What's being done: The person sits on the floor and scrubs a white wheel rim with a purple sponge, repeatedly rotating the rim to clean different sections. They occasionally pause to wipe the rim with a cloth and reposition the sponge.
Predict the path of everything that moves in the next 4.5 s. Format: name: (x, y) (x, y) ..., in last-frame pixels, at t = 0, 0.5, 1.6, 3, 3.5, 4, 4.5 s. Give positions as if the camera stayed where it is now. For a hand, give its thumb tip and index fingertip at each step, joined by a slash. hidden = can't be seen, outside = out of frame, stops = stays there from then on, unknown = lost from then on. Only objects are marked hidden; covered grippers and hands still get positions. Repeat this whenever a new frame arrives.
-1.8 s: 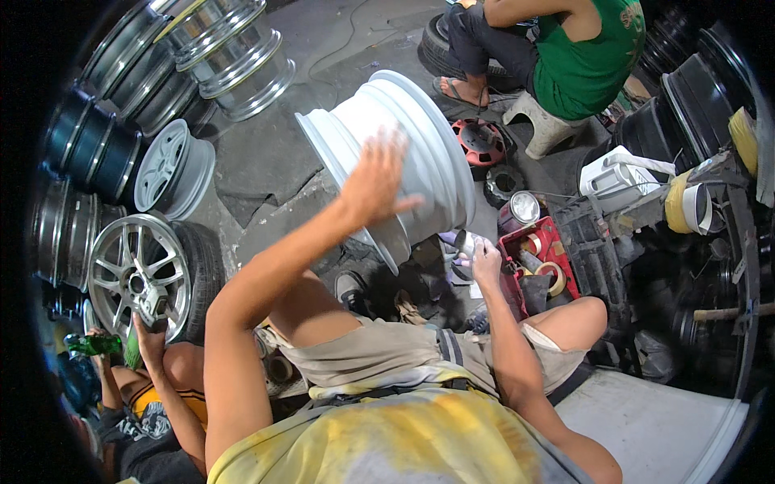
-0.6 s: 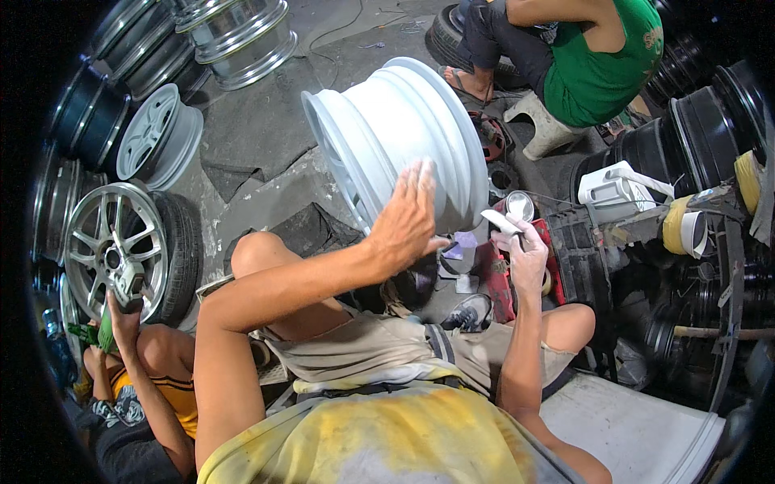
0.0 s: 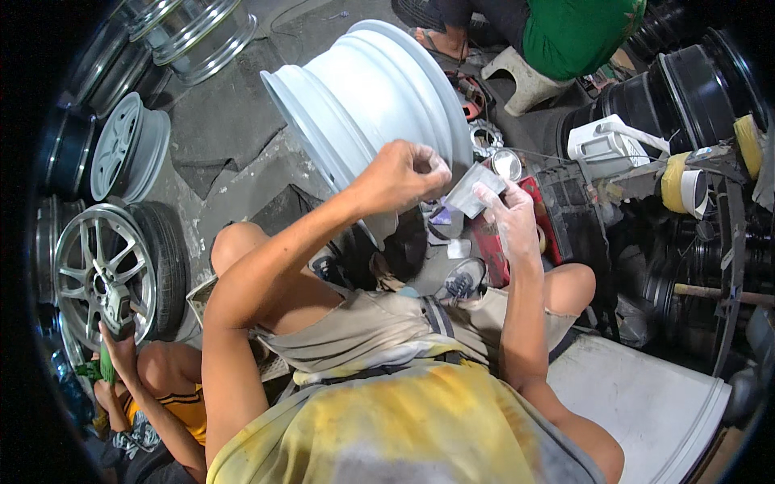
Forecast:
white wheel rim: (366, 123) (366, 123) (363, 128) (372, 132) (371, 132) (371, 131) (377, 135)
small folded gray sanding pad: (473, 190) (473, 172) (452, 148) (429, 152) (403, 137) (407, 160) (380, 132)
left hand: (449, 178)/(443, 183) (459, 172)/(453, 177) (386, 113)/(369, 74) (298, 41)/(294, 82) (304, 41)/(299, 81) (304, 43)/(297, 85) (313, 58)/(305, 101)
right hand: (476, 190)/(473, 184) (472, 178)/(470, 177) (439, 158)/(442, 143) (421, 150)/(412, 125) (410, 160)/(391, 131) (411, 185)/(395, 157) (386, 146)/(367, 127)

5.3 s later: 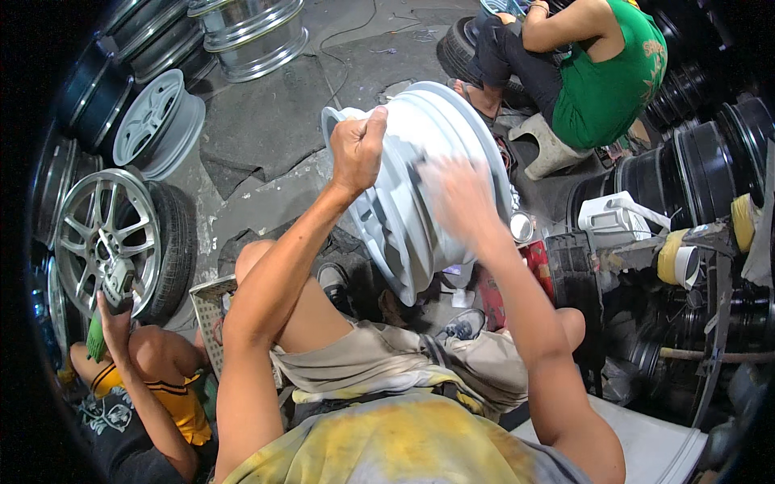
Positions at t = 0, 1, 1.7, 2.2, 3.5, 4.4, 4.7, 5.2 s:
white wheel rim: (419, 188) (427, 188) (422, 187) (427, 185) (425, 185) (431, 188) (410, 167) (394, 148)
small folded gray sanding pad: (426, 167) (446, 150) (403, 123) hidden hidden (466, 205) (474, 270) (466, 261)
left hand: (381, 110)/(366, 148) (378, 115)/(370, 150) (373, 117)/(362, 154) (420, 139)/(408, 142) (388, 86)/(365, 125) (367, 75)/(360, 111) (339, 99)/(317, 100) (385, 245)/(369, 248)
right hand: (433, 182)/(424, 172) (441, 167)/(437, 145) (402, 132)/(402, 126) (528, 228)/(528, 208) (513, 226)/(514, 206) (466, 224)/(467, 203) (467, 274)/(469, 266) (472, 208)/(464, 204)

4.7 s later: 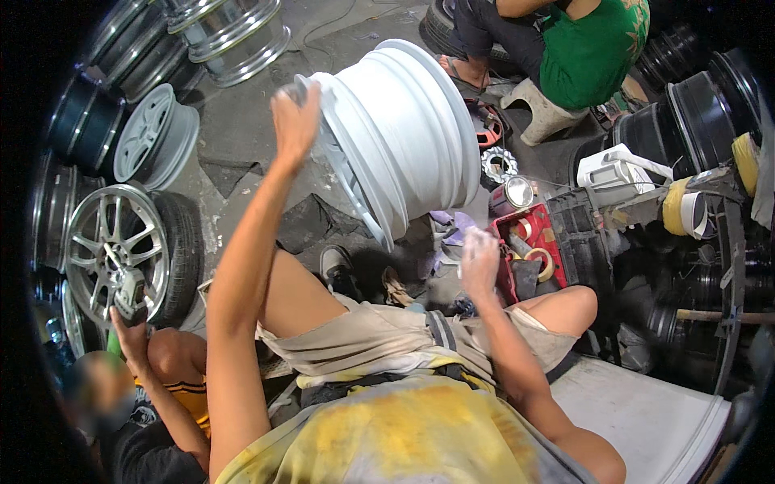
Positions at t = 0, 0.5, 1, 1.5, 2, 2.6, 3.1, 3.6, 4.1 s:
white wheel rim: (394, 139) (378, 124) (398, 154) (395, 152) (391, 149) (394, 147) (419, 145) (384, 148) (388, 136)
small folded gray sanding pad: (473, 238) (462, 228) (446, 215) (423, 196) (350, 90) (350, 88) (361, 74) (353, 100) (417, 144)
left hand: (314, 84)/(296, 89) (380, 220)/(365, 226) (371, 188)/(361, 203) (342, 125)/(342, 155) (325, 127)/(340, 155) (324, 121)/(352, 130) (359, 142)/(390, 154) (324, 137)/(351, 153) (330, 107)/(341, 136)
right hand: (467, 243)/(468, 235) (464, 175)/(456, 172) (493, 173)/(483, 168) (423, 214)/(420, 194) (342, 98)/(353, 89) (341, 93)/(351, 92) (353, 73)/(364, 84) (353, 109)/(353, 107) (426, 165)/(413, 148)

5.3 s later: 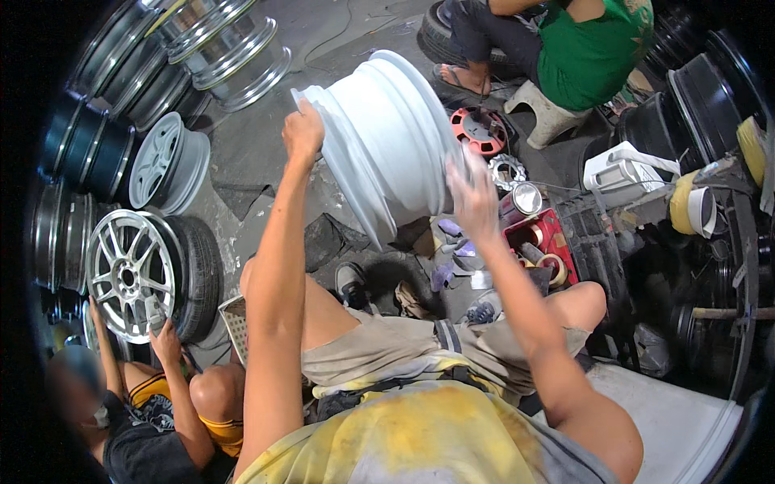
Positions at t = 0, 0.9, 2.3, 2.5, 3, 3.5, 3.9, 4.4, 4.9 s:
white wheel rim: (378, 145) (387, 177) (386, 167) (386, 173) (388, 176) (394, 179) (394, 180) (382, 183) (382, 183)
small folded gray sanding pad: hidden hidden (387, 193) (440, 187) (440, 192) (367, 136) (369, 113) (360, 173) (348, 140)
left hand: (302, 97)/(306, 120) (318, 164)/(331, 200) (320, 139)/(329, 168) (323, 147)/(308, 135) (373, 227)/(371, 209) (328, 131)/(328, 145) (323, 130)/(327, 147) (306, 129)/(318, 156) (301, 129)/(317, 161)
right hand: (452, 179)/(448, 160) (461, 197)/(458, 180) (390, 210)/(384, 196) (446, 185)/(453, 187) (433, 189)/(440, 179) (363, 138)/(370, 134) (363, 121)/(370, 118) (355, 178)/(354, 175) (340, 144)/(344, 144)

